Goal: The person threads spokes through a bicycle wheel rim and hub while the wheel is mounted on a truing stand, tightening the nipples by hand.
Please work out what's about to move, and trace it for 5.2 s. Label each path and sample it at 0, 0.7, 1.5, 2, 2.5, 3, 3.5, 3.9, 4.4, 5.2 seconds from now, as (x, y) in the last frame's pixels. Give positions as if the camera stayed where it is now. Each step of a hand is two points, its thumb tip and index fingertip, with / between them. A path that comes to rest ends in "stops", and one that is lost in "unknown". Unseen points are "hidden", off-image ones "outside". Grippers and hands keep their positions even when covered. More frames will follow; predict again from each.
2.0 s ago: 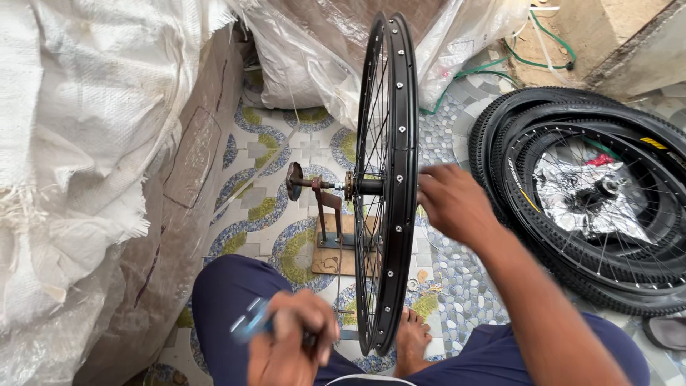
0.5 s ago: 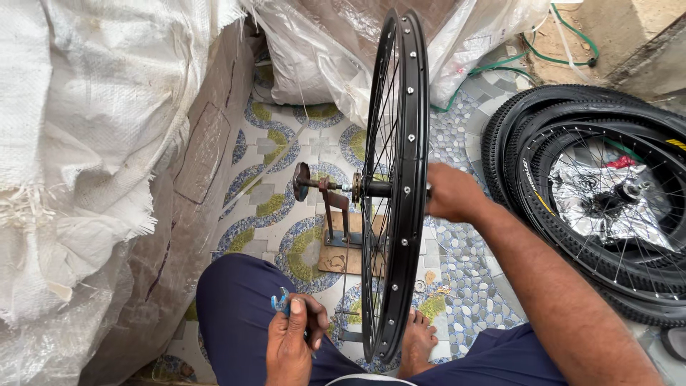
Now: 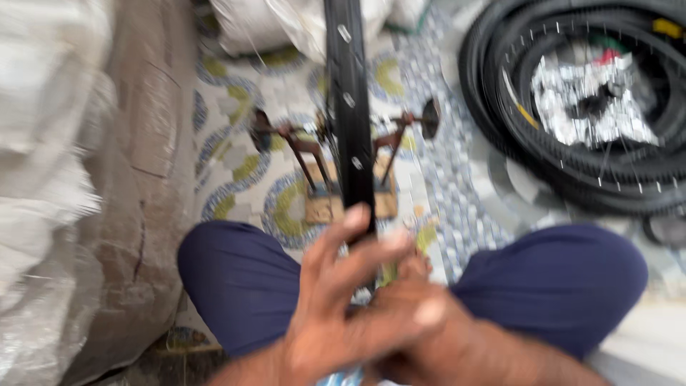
black spoked bicycle wheel: (348, 134) (377, 135) (389, 131) (394, 124) (398, 110) (409, 115) (413, 105) (410, 110) (410, 112) (400, 108)
blue-handled wrench: (345, 377) (451, 152) (420, 203) (413, 205) (405, 206) stops
round silver spoke key: (403, 226) (403, 226) (403, 226) (403, 226) (405, 223) (407, 220) (399, 230) (392, 234) (378, 243) (377, 257)
left hand: (409, 338)/(411, 289) (355, 306)/(350, 279) (352, 299)/(350, 280) (348, 276)/(346, 260) (359, 236)/(354, 205) (350, 212)/(354, 208) (355, 218)/(359, 216) (358, 222)/(361, 219) (358, 223)/(360, 220) (373, 253)/(359, 236)
right hand: (376, 345)/(360, 316) (450, 163)/(448, 167) (433, 219)/(434, 220) (422, 220)/(426, 209) (406, 233)/(414, 211) (408, 220)/(406, 215) (392, 233)/(386, 225) (385, 235)/(381, 228) (375, 240)/(375, 233) (385, 277)/(376, 265)

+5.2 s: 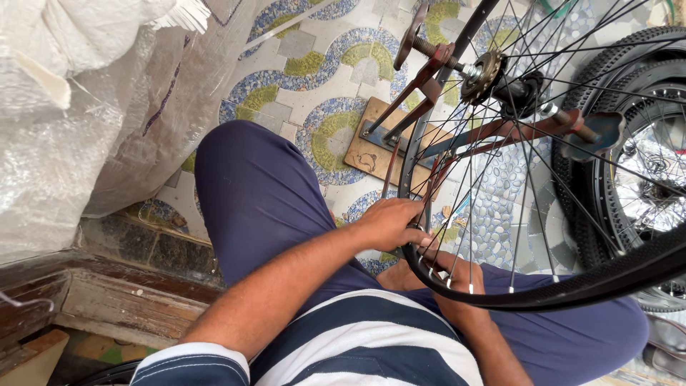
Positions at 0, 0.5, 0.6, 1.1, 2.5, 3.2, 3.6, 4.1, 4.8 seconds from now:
black spoked bicycle wheel: (520, 107) (518, 98) (518, 97) (517, 102) (532, 100) (514, 97) (520, 102) (512, 100) (516, 105)
round silver spoke key: (424, 246) (420, 238) (418, 233) (413, 224) (451, 273) (437, 264) (415, 231) (451, 227) (417, 239)
left hand: (429, 241)/(418, 217) (422, 234)/(424, 225) (420, 220)/(423, 214) (417, 233)/(417, 218) (439, 270)/(463, 260) (436, 275)/(453, 257) (426, 224)/(421, 211) (447, 236)/(430, 188) (430, 224)/(428, 204)
right hand: (429, 270)/(425, 253) (431, 275)/(433, 264) (429, 276)/(433, 267) (441, 295)/(444, 290) (511, 305)/(522, 286) (473, 288)/(472, 267) (417, 244)/(411, 225) (450, 241)/(451, 217) (419, 250)/(424, 235)

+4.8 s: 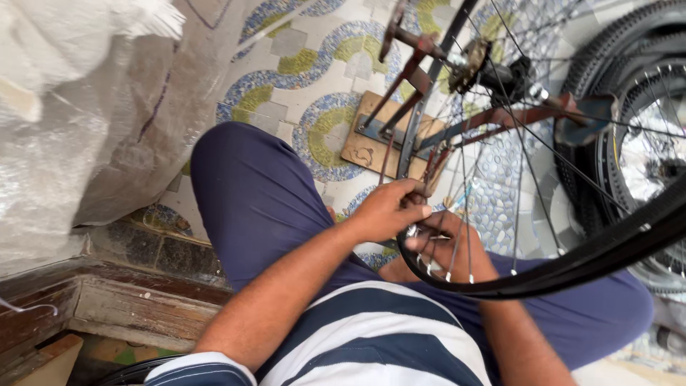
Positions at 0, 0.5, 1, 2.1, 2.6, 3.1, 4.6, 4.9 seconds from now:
round silver spoke key: (414, 231) (415, 233) (416, 236) hidden hidden (456, 218) (436, 223) (432, 226)
left hand: (426, 215)/(424, 195) (419, 239)/(413, 217) (416, 188)/(411, 181) (372, 129)/(373, 129) (408, 147)/(406, 143) (434, 191)/(435, 183) (437, 205)/(438, 197) (435, 205)/(438, 198)
right hand: (416, 242)/(421, 227) (422, 272)/(429, 262) (420, 232)/(416, 221) (396, 199)/(393, 168) (412, 182)/(410, 168) (455, 216)/(449, 207) (434, 230)/(436, 212) (435, 235)/(435, 216)

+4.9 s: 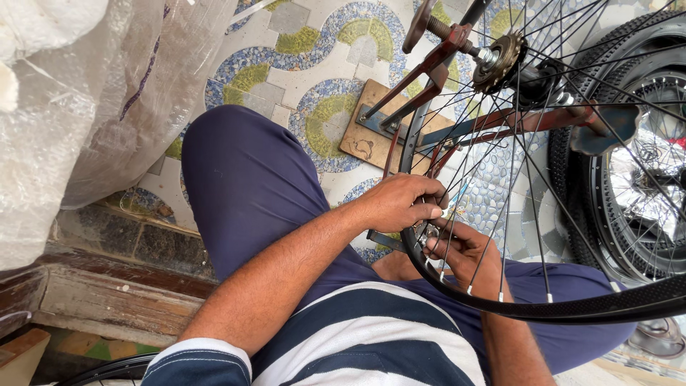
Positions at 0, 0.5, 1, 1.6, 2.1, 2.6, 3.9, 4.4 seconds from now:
black spoked bicycle wheel: (534, 91) (530, 92) (526, 90) (532, 79) (532, 77) (526, 89) stops
round silver spoke key: (429, 233) (427, 232) (425, 235) (440, 265) (426, 235) (449, 230) hidden hidden
left hand: (438, 214)/(440, 206) (427, 239)/(437, 225) (431, 252)/(425, 233) (439, 276)/(455, 266) (440, 248)/(422, 228) (424, 197)/(421, 191) (448, 217)/(431, 159) (445, 215)/(431, 159)
right hand: (432, 243)/(432, 222) (426, 252)/(434, 237) (431, 270)/(430, 259) (447, 302)/(450, 290) (434, 274)/(440, 256) (446, 242)/(447, 225) (433, 218)/(429, 209) (423, 232)/(420, 222)

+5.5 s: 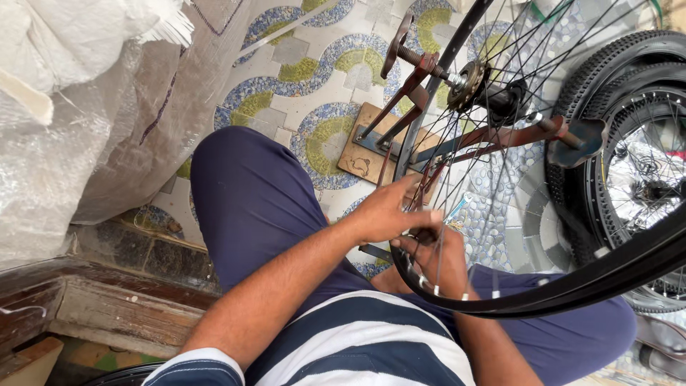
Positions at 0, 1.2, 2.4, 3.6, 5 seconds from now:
round silver spoke key: hidden (413, 250) hidden (405, 234) hidden
left hand: (443, 216)/(431, 173) (435, 221)/(427, 169) (445, 222)/(435, 173) (431, 210)/(428, 189) (443, 220)/(435, 188)
right hand: (400, 245)/(411, 237) (414, 236)/(414, 228) (402, 255)/(408, 231) (411, 237)/(406, 228) (398, 252)/(408, 229)

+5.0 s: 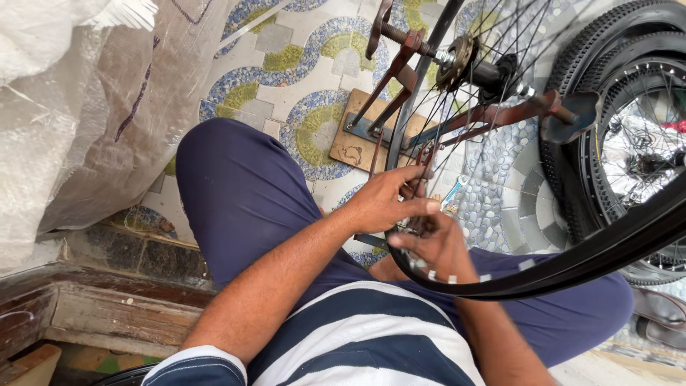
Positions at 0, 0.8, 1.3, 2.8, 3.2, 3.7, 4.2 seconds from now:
black spoked bicycle wheel: (493, 86) (495, 80) (495, 86) (434, 38) (479, 116) (497, 110) (505, 99)
round silver spoke key: hidden (413, 246) (424, 228) hidden hidden hidden (416, 255)
left hand: (438, 207)/(430, 174) (442, 207)/(439, 176) (429, 193)/(423, 168) (391, 202)/(383, 172) (403, 202)/(394, 163) (418, 200)/(400, 158) (446, 194)/(413, 169)
right hand: (395, 241)/(404, 217) (423, 245)/(408, 226) (416, 236)/(414, 223) (385, 225)/(378, 209) (381, 242)/(380, 223) (385, 236)/(384, 218) (430, 265)/(405, 244)

